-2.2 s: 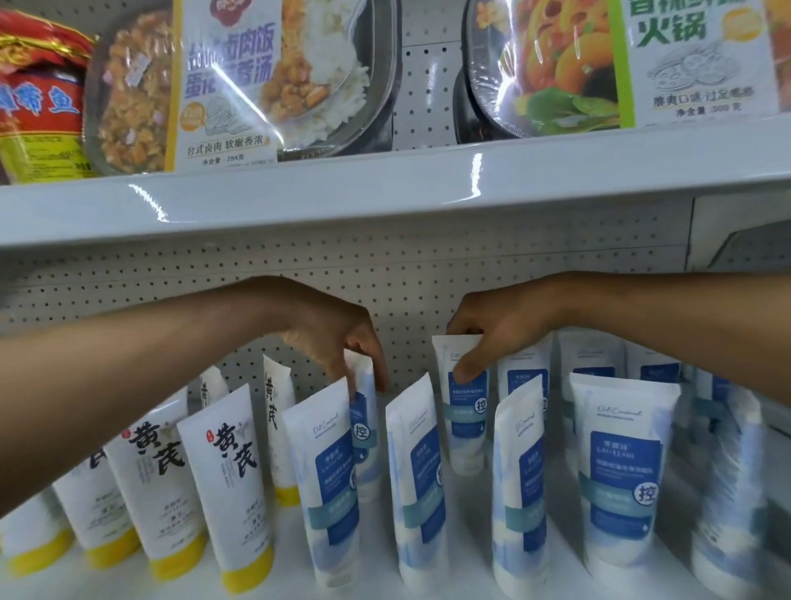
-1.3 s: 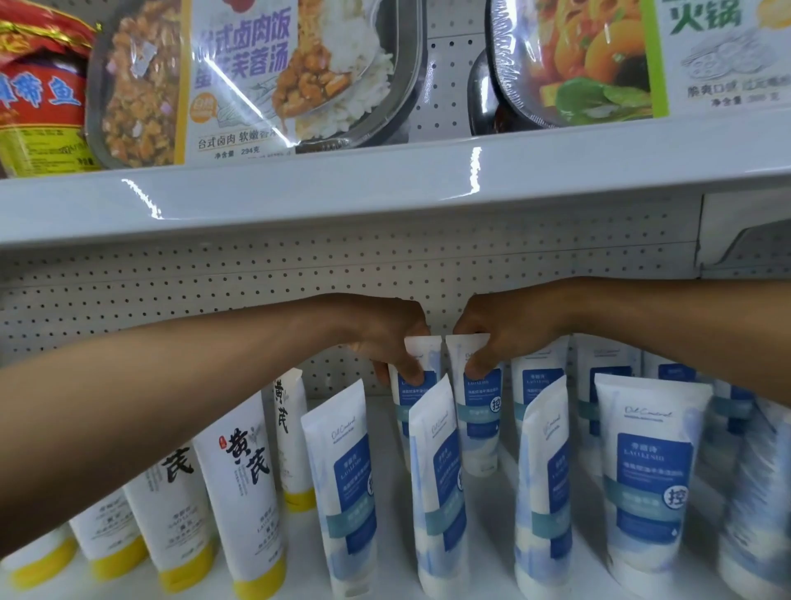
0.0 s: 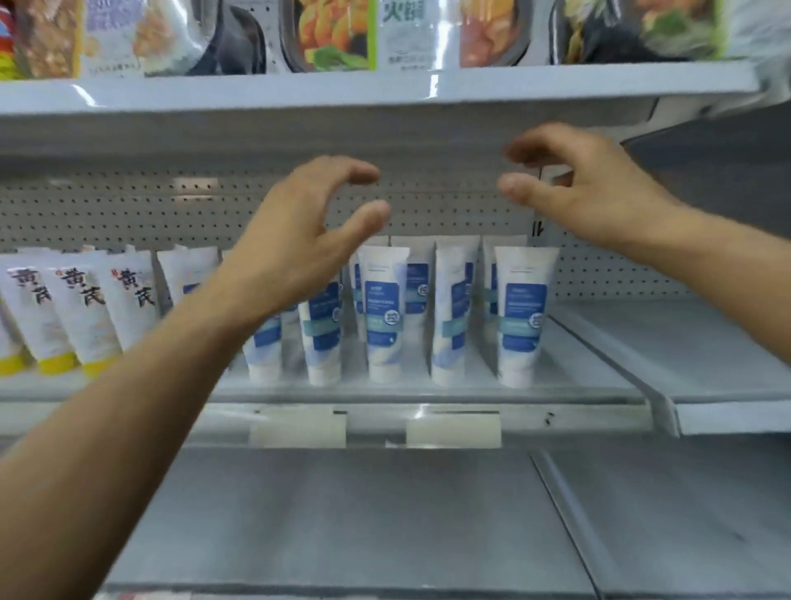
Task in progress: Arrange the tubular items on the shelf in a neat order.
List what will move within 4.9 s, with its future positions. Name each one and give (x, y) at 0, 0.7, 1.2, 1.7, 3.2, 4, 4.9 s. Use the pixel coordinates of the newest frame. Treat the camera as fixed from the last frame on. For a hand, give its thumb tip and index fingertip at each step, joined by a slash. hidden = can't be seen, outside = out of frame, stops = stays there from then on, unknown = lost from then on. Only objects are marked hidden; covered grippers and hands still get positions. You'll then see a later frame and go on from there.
white and blue tube: (189, 278) (189, 278) (189, 278) (189, 278) (189, 278) (189, 278) (194, 306)
white and blue tube: (263, 340) (263, 340) (263, 340) (263, 340) (263, 340) (263, 340) (260, 309)
white and blue tube: (323, 324) (323, 324) (323, 324) (323, 324) (345, 307) (354, 307) (346, 311)
white and blue tube: (383, 312) (383, 312) (383, 312) (383, 312) (402, 308) (410, 309) (404, 313)
white and blue tube: (451, 312) (462, 302) (469, 306) (468, 308) (476, 309) stops
left hand: (385, 204)/(379, 169) (488, 348)/(445, 303) (489, 347)/(461, 313) (488, 350)/(462, 313) (358, 356)/(338, 323) (367, 353)/(347, 321) (217, 354)/(168, 306)
right hand: (500, 177)/(504, 144) (493, 364)/(508, 327) (510, 359)/(517, 331) (512, 362)/(517, 335) (377, 358)/(413, 346) (385, 361)/(422, 346) (240, 353)/(275, 309)

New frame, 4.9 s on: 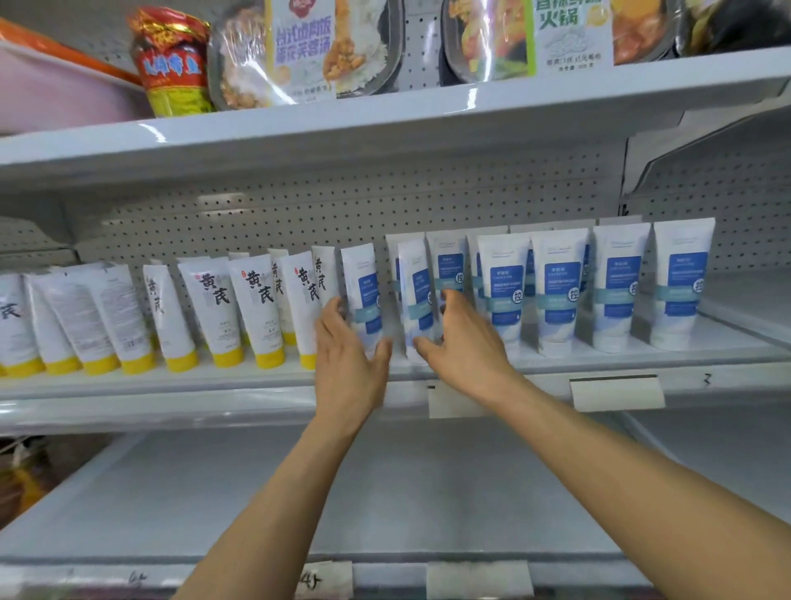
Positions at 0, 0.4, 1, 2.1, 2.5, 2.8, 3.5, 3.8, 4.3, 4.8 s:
white and blue tube: (365, 297) (373, 296) (394, 296) (402, 297) (401, 299) (400, 311) stops
white and blue tube: (418, 297) (423, 294) (443, 295) (451, 294) (449, 296) (441, 305) stops
white tube with yellow cap: (282, 291) (282, 291) (282, 291) (282, 291) (282, 291) (282, 291) (282, 291) (282, 291) (282, 291) (299, 282)
left hand: (387, 339)/(341, 299) (394, 337)/(362, 310) (411, 341)/(383, 307) (420, 343)/(391, 309) (421, 344)/(392, 310) (401, 337)/(369, 304) (228, 280)/(233, 269) (225, 221)/(248, 220) (259, 236)/(285, 234) (298, 265)/(302, 260)
right hand: (413, 335)/(435, 295) (400, 339)/(435, 309) (419, 346)/(461, 319) (436, 343)/(468, 330) (450, 345)/(469, 333) (462, 335)/(466, 303) (299, 262)/(296, 258) (295, 227)/(297, 216) (307, 236)/(315, 236) (325, 268)/(330, 265)

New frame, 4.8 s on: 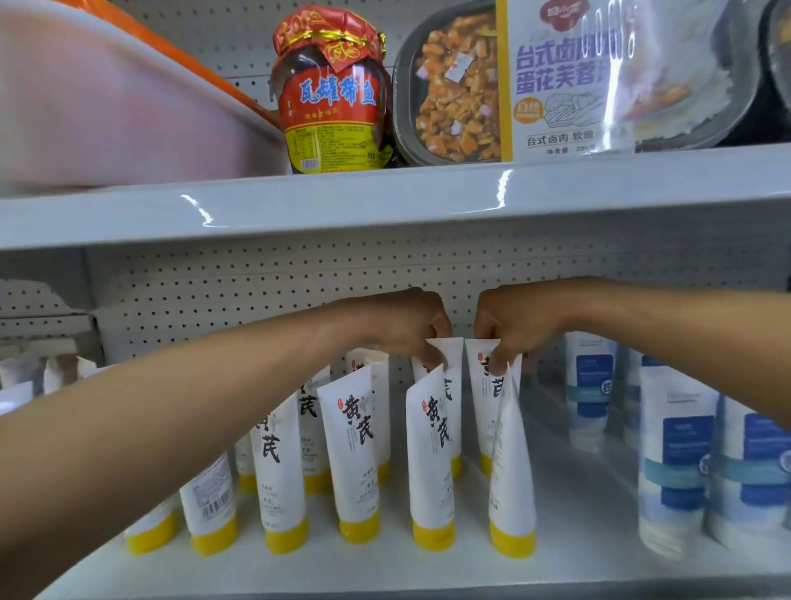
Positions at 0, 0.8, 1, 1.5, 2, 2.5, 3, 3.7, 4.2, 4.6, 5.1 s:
white tube with yellow cap: (447, 390) (439, 374) (440, 374) (441, 378) (427, 368) (424, 376) (424, 375) (422, 376) (427, 390) stops
white tube with yellow cap: (376, 402) (376, 402) (376, 402) (376, 402) (376, 402) (379, 391) (381, 388) (381, 386) (370, 373) (356, 361) (359, 362)
white tube with yellow cap: (313, 427) (313, 427) (313, 427) (313, 427) (313, 427) (313, 427) (313, 427) (313, 427) (313, 427) (326, 405) (329, 385)
left hand: (446, 365)/(447, 356) (441, 360)/(441, 345) (441, 361)/(442, 348) (440, 362)/(440, 344) (370, 341)/(394, 330) (384, 370)/(379, 360) (383, 367)/(383, 353) (383, 365)/(383, 359) (328, 346)/(330, 344) (322, 386)/(324, 371) (324, 376)/(328, 359)
right hand: (491, 372)/(490, 366) (482, 363)/(477, 355) (485, 366)/(479, 358) (485, 371)/(477, 358) (434, 350)/(428, 329) (418, 367)/(425, 365) (416, 366)/(420, 366) (413, 368)/(422, 363) (374, 358)/(372, 343) (361, 368)/(375, 362) (361, 367)/(369, 366)

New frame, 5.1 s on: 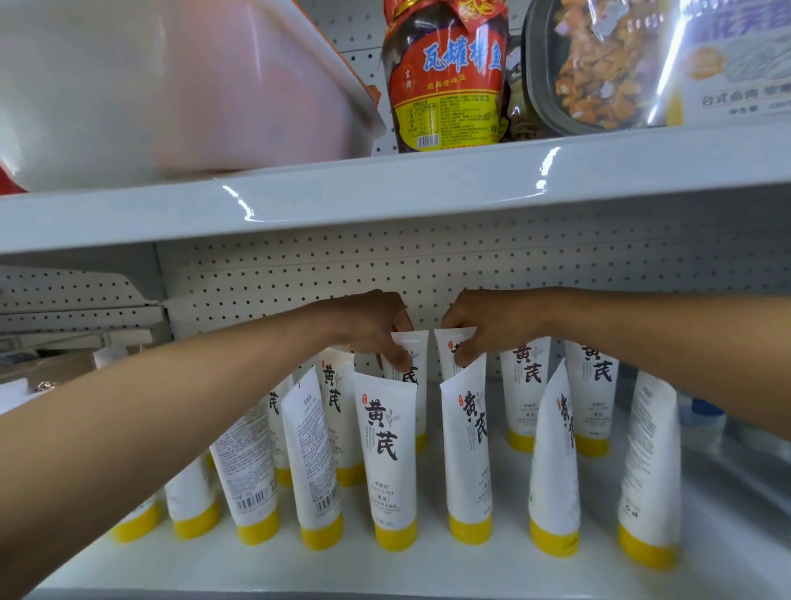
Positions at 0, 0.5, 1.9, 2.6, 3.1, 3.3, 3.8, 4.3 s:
white tube with yellow cap: (454, 354) (453, 354) (463, 377) stops
white tube with yellow cap: (413, 377) (413, 376) (400, 357) (401, 354) (402, 354) (400, 353) (399, 353) (404, 369)
white tube with yellow cap: (341, 412) (341, 412) (342, 410) (352, 386) (353, 388) (354, 387) (349, 385) (341, 375)
left hand: (412, 368)/(411, 350) (416, 367)/(416, 350) (333, 381)/(357, 363) (349, 368)/(354, 352) (350, 370)/(356, 359) (350, 371)/(355, 361) (355, 367)/(360, 352) (351, 314)/(358, 308)
right hand: (452, 359)/(457, 358) (452, 361)/(453, 360) (387, 349)/(388, 330) (392, 361)/(399, 358) (390, 362)/(392, 359) (391, 363)/(392, 358) (389, 355)/(386, 343) (399, 317)/(390, 305)

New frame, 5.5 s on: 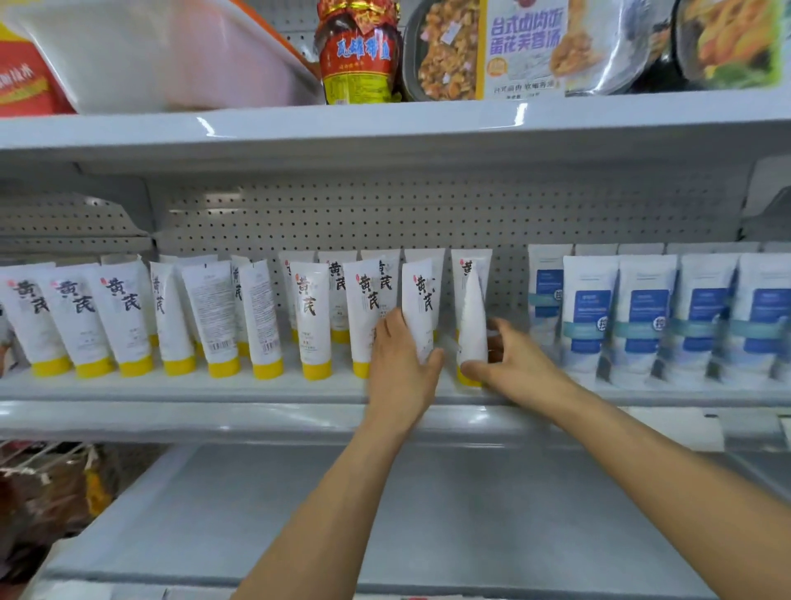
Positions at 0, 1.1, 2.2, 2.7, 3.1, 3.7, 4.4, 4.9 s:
white tube with yellow cap: (471, 325) (485, 317) stops
left hand: (439, 351)/(407, 315) (449, 360)/(423, 332) (376, 360)/(368, 336) (323, 358)/(285, 299) (325, 352)/(295, 308) (331, 356)/(303, 322) (340, 358)/(302, 317) (381, 371)/(348, 332)
right hand: (457, 368)/(473, 322) (466, 362)/(492, 338) (479, 359)/(516, 313) (347, 362)/(367, 310) (353, 357)/(379, 316) (353, 352)/(389, 329) (358, 360)/(389, 324) (486, 361)/(531, 326)

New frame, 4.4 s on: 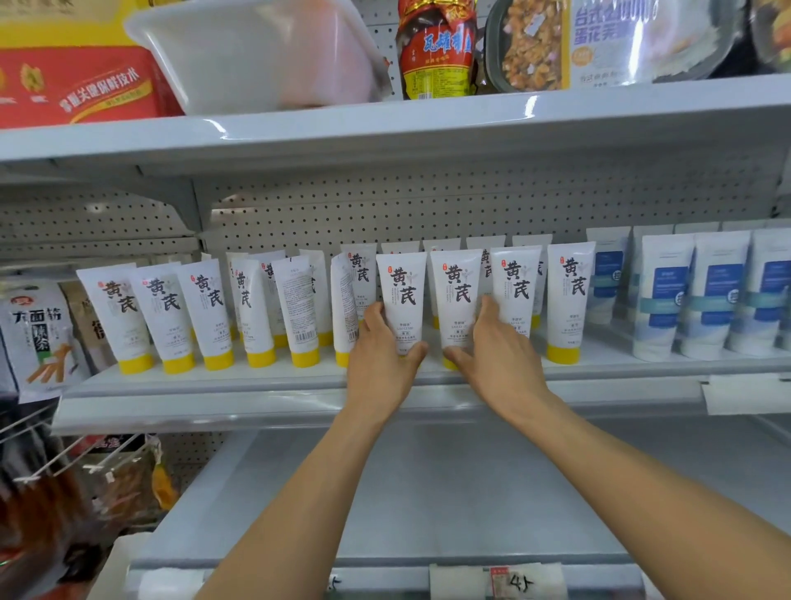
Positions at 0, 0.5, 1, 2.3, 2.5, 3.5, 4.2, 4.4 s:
white tube with yellow cap: (319, 294) (319, 294) (319, 294) (319, 294) (319, 294) (299, 270) (308, 284) (309, 284)
white tube with yellow cap: hidden hidden hidden (299, 285) (299, 285) (277, 267) (279, 277) (280, 276)
white tube with yellow cap: (567, 302) (567, 302) (565, 298) (532, 296) (532, 296) hidden hidden hidden
left hand: (426, 343)/(384, 305) (473, 353)/(440, 316) (464, 345)/(427, 304) (266, 270)/(272, 267) (216, 224)/(226, 221) (279, 270)/(278, 264) (281, 264)/(287, 259) (281, 264)/(288, 260)
right hand: (447, 343)/(475, 307) (571, 338)/(612, 304) (550, 343)/(569, 328) (377, 236)/(373, 231) (330, 206)/(329, 203) (301, 264)/(315, 245) (296, 257)/(313, 258) (296, 251)/(313, 256)

